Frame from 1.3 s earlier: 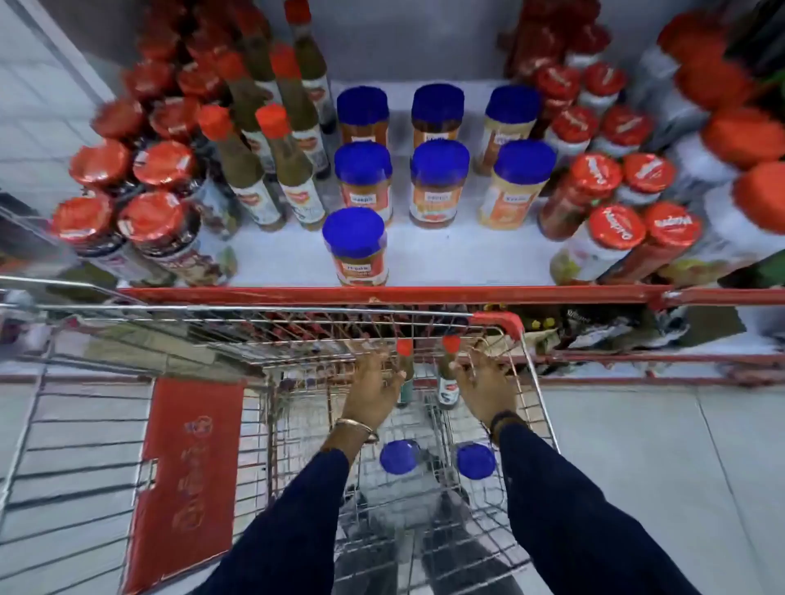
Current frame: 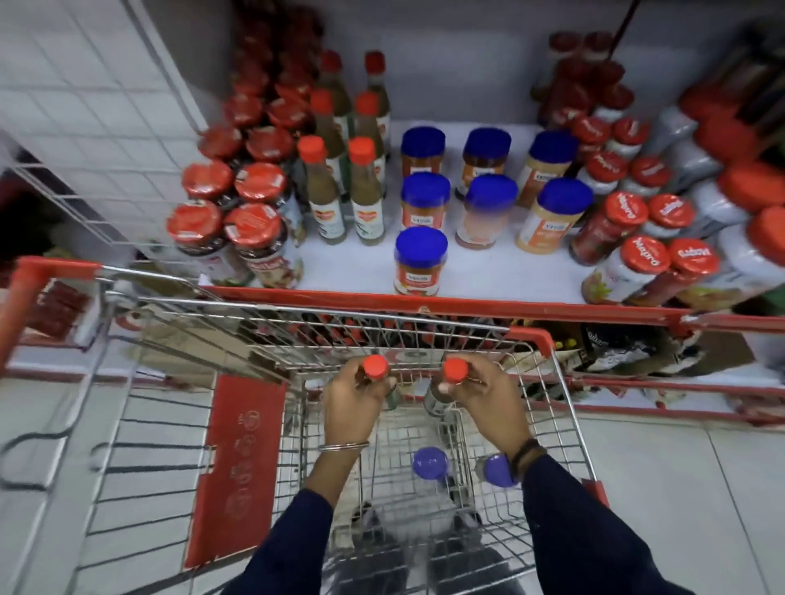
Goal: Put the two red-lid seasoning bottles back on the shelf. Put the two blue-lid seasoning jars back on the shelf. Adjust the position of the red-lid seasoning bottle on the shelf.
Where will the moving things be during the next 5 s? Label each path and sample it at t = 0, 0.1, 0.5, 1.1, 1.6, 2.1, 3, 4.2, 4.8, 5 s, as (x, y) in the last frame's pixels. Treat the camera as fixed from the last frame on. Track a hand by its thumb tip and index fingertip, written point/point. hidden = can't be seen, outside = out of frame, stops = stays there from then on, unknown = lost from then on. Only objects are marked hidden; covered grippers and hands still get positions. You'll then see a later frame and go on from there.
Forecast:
red-capped green sauce bottle: (383, 384) (367, 369) (300, 255) (320, 249) stops
red-capped green sauce bottle: (444, 388) (432, 373) (369, 249) stops
blue-lid jar with green label: (430, 465) (430, 465) (430, 465) (430, 465) (430, 465) (437, 464) (454, 412) (512, 267) (502, 267) (502, 267)
blue-lid jar with tan contents: (495, 470) (495, 470) (495, 470) (495, 470) (495, 470) (490, 471) (533, 408) (556, 269) stops
left hand: (394, 382)/(381, 366) (380, 367)/(366, 348) (318, 248)/(295, 225) (335, 236)/(315, 209) (354, 309)/(345, 282) (449, 480)/(435, 435) (462, 432)/(450, 386) (507, 280)/(515, 230) (320, 239)/(296, 201) (317, 234)/(280, 171)
right hand: (440, 388)/(444, 359) (425, 372)/(430, 339) (366, 230)/(376, 185) (351, 237)/(363, 204) (410, 328)/(412, 300) (487, 494)/(484, 442) (546, 430)/(533, 390) (567, 281)/(556, 235) (426, 261)/(429, 225) (362, 235)/(372, 196)

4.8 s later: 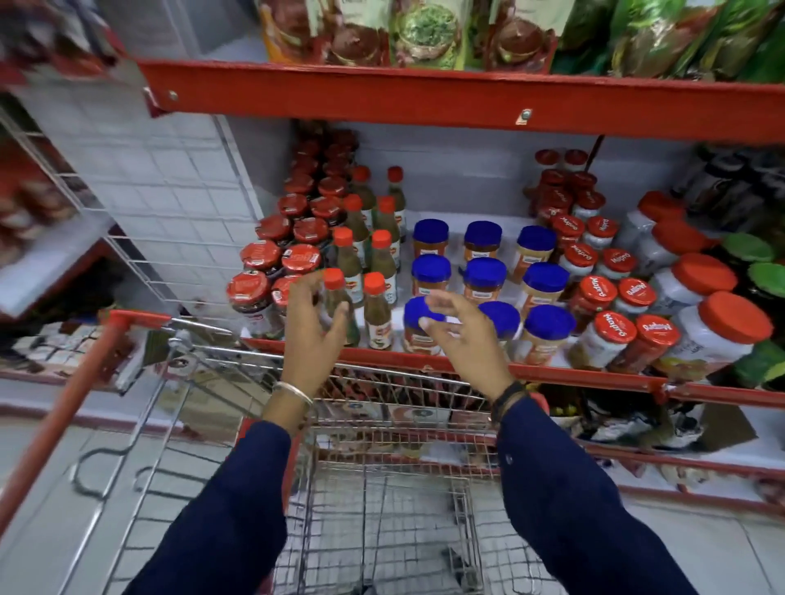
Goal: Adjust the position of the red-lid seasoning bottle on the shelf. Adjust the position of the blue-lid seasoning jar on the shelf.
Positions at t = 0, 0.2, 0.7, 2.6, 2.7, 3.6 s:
left hand: (344, 301)/(328, 273) (341, 297)/(317, 249) (351, 296)/(339, 277) (465, 327)/(466, 321) (456, 317)/(463, 325) (466, 341)/(474, 339)
right hand: (425, 322)/(428, 294) (376, 300)/(385, 269) (365, 299)/(372, 278) unknown

